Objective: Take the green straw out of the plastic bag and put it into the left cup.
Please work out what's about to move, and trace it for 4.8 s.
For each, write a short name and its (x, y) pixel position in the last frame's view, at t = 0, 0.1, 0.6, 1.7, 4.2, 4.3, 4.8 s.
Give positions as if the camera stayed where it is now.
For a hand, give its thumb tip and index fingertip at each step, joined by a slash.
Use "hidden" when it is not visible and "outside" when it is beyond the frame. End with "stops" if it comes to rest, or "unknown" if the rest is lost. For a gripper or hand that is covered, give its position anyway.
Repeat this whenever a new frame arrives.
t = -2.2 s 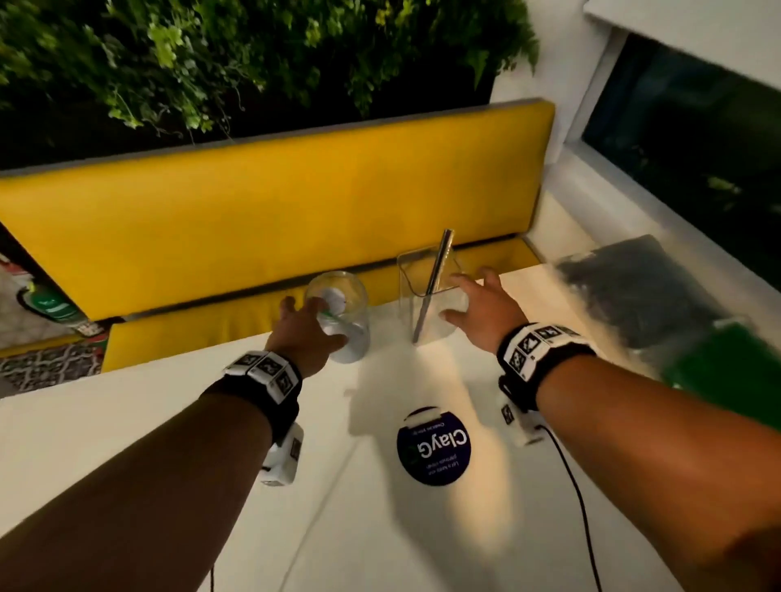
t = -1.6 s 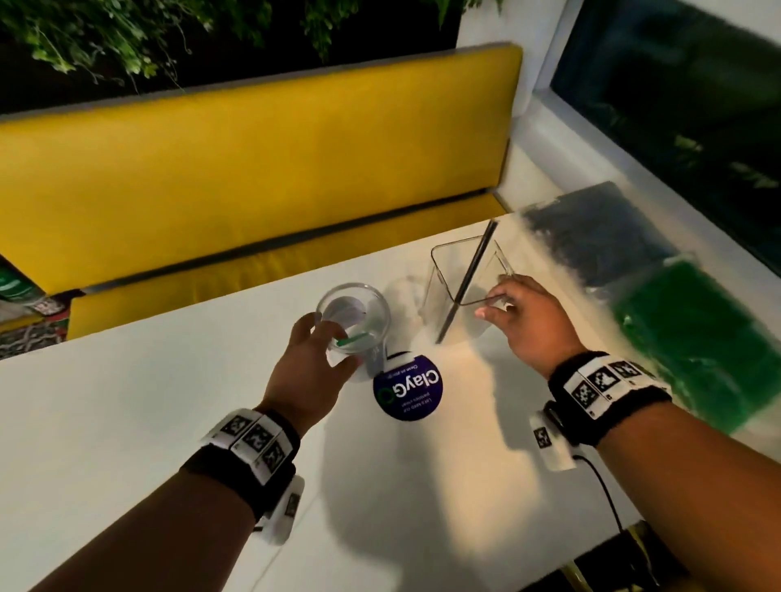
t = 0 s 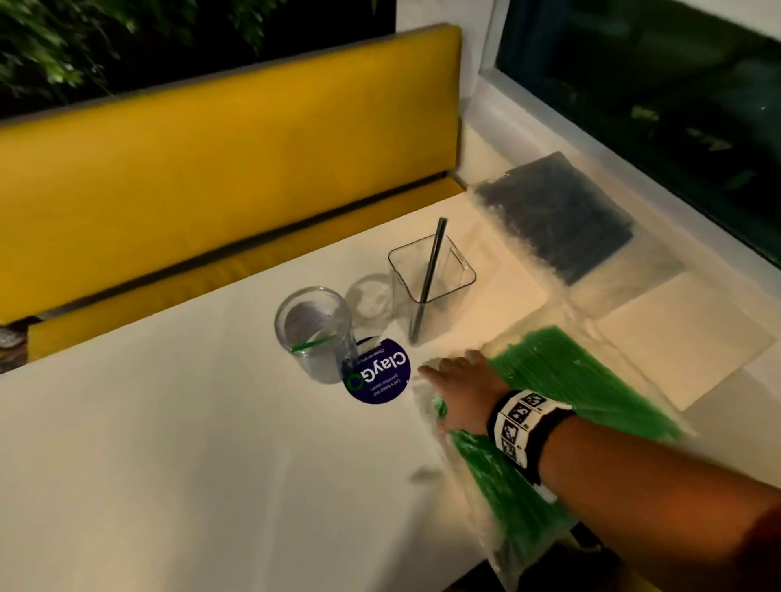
clear plastic bag for green straws: hidden hidden hidden (430, 424) (414, 441) (410, 440) (391, 453)

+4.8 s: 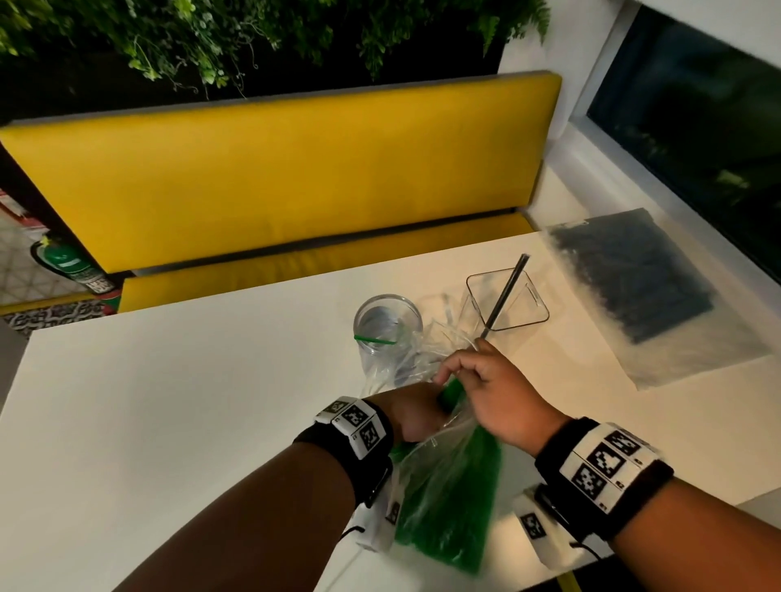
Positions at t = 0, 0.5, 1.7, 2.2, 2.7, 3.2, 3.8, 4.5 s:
clear plastic bag for green straws: (445, 464) (441, 458) (429, 464) (426, 461) (433, 482) (438, 478) (438, 468) (431, 466)
bunch of green straws: (447, 409) (451, 405) (382, 299) (392, 316) stops
bunch of green straws: hidden hidden hidden hidden hidden (458, 428) (462, 410) (341, 242)
left hand: (453, 416)/(443, 429) (452, 418)/(454, 432) (393, 272)/(382, 263) (413, 309)/(391, 255) (472, 387)/(466, 394) (461, 421)/(457, 420) (466, 403)/(462, 417) (341, 184)/(339, 188)
right hand: (456, 372)/(436, 389) (452, 383)/(448, 372) (483, 397)/(460, 391) (479, 390)/(458, 387) (458, 406)/(452, 383) (476, 406)/(447, 405) (481, 397)/(452, 382) (492, 406)/(465, 396)

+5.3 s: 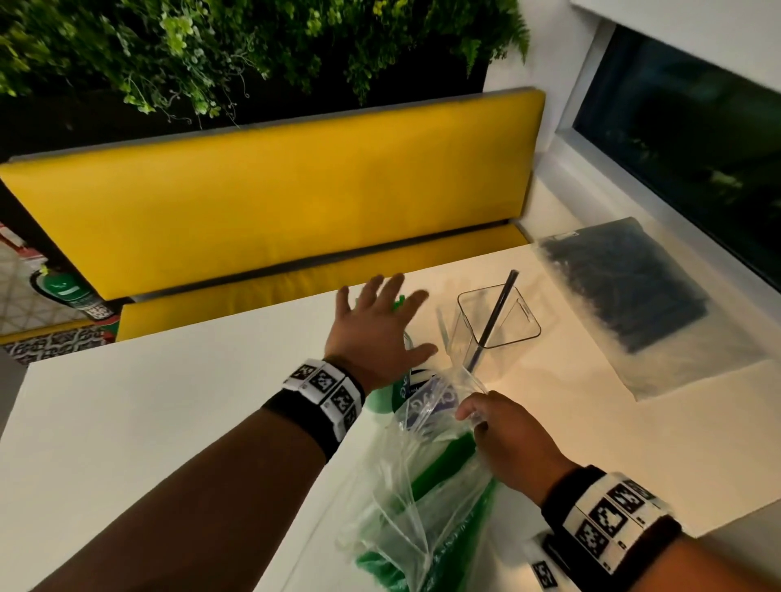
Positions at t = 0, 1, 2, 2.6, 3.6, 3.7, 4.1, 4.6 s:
clear plastic bag for green straws: (427, 488) (442, 507) (431, 489) (427, 486) (438, 496) (441, 496) (444, 496) (439, 488)
bunch of green straws: hidden (453, 452) (329, 285) (374, 328) hidden hidden hidden hidden
bunch of green straws: hidden hidden hidden hidden hidden hidden (458, 457) (455, 434)
left hand: (431, 340)/(419, 291) (451, 454)/(447, 467) (336, 240)/(345, 251) (392, 326)/(360, 278) (465, 385)/(453, 399) (467, 430)/(463, 450) (462, 450)/(457, 467) (464, 436)/(461, 454)
right hand: (489, 431)/(455, 423) (469, 439)/(446, 441) (486, 429)/(457, 422) (485, 429)/(458, 425) (465, 423)/(452, 413) (467, 426)/(447, 411) (472, 436)/(452, 443) (473, 399)/(456, 396)

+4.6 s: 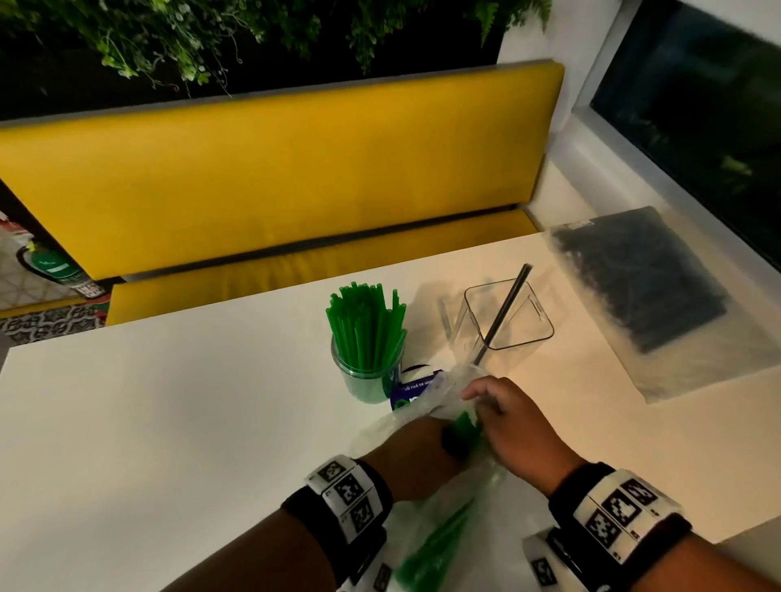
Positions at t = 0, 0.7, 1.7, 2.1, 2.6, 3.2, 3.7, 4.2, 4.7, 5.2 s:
clear plastic bag for green straws: (439, 498) (409, 487) (416, 493) (432, 506) (432, 507) (427, 505) (426, 492) (441, 481) stops
bunch of green straws: (458, 442) (341, 288) hidden hidden hidden hidden hidden hidden hidden hidden
bunch of green straws: hidden hidden hidden (451, 457) (445, 450) (440, 449) (318, 316) (324, 284) (327, 281) (336, 270)
left hand: (468, 444)/(463, 463) (364, 252)/(361, 266) (385, 315)/(390, 289) (459, 438)/(470, 442) (457, 439)/(463, 461) (458, 453)/(456, 458) (330, 264)/(335, 274) (335, 236)/(333, 237) (317, 222)/(313, 228) (339, 214)/(334, 222)
right hand: (478, 403)/(459, 400) (446, 419)/(440, 407) (457, 430)/(446, 416) (462, 425)/(445, 412) (463, 413)/(447, 413) (470, 410)/(466, 398) (403, 381)/(415, 369) (402, 373)/(390, 338) (403, 370)/(383, 352) (409, 366)/(384, 348)

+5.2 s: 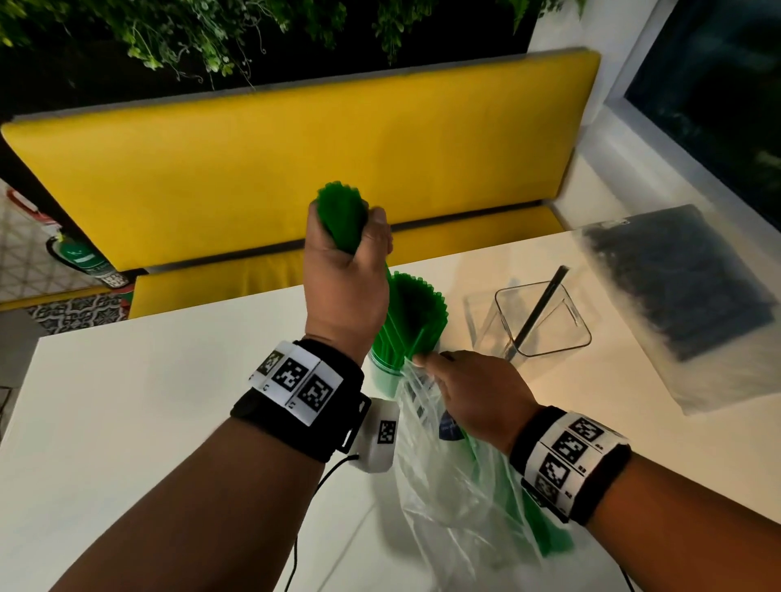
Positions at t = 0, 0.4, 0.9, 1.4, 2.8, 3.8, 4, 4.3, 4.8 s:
clear plastic bag for green straws: (473, 491) (466, 490) (460, 498) (440, 493) (459, 496) (425, 502) stops
bunch of green straws: (367, 271) (388, 321) hidden hidden hidden hidden hidden hidden hidden
bunch of green straws: hidden hidden hidden hidden (464, 452) (348, 277) (376, 306) (393, 321) hidden
left hand: (372, 212)/(366, 220) (409, 334)/(376, 270) (446, 344)/(440, 326) (424, 458)/(408, 435) (477, 464)/(468, 465) (349, 216)/(347, 233) (397, 273)/(382, 282) (414, 350)/(387, 296) (434, 334)/(413, 287)
right hand: (436, 371)/(410, 351) (430, 371)/(410, 354) (443, 369)/(442, 342) (501, 457)/(482, 470) (520, 430)/(490, 414) (417, 372)/(415, 365) (418, 376)/(417, 370) (419, 372)/(419, 366) (452, 383)/(443, 372)

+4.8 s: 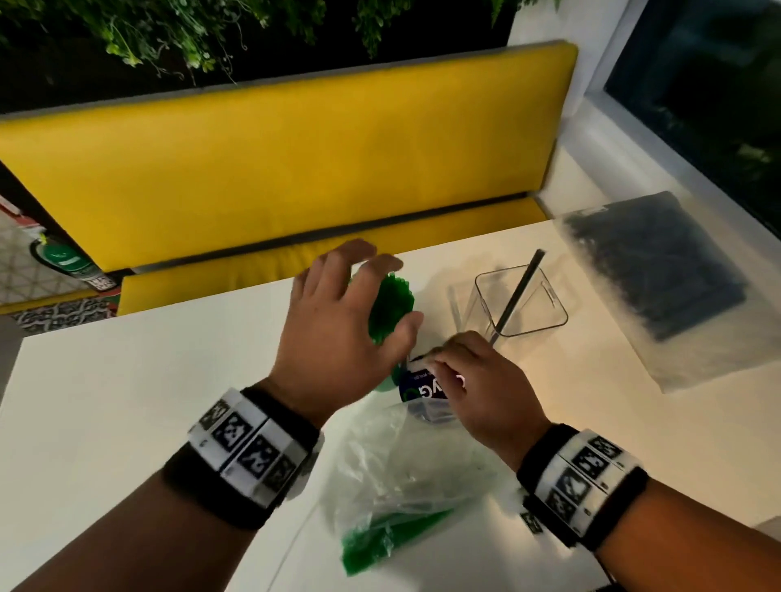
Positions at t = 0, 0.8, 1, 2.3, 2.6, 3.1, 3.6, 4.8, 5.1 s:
clear plastic bag for green straws: (409, 482) (429, 485) (435, 503) (441, 484) (424, 491) stops
bunch of green straws: (388, 538) (433, 516) (436, 530) (397, 395) (307, 311) (323, 276) (327, 267) (352, 311) (364, 314)
left hand: (410, 313)/(390, 268) (456, 486)/(435, 467) (461, 491)/(443, 484) (408, 347)/(427, 355) (324, 263)/(341, 273) (326, 215)/(331, 257) (324, 203)/(332, 257) (374, 288)/(367, 303) (393, 324)/(358, 242)
right hand: (433, 363)/(425, 354) (464, 439)/(465, 397) (471, 428)/(472, 393) (487, 435)/(479, 424) (441, 404)/(437, 377) (397, 358)/(399, 358) (381, 368)/(399, 351) (363, 364)/(387, 343) (368, 364)/(387, 340)

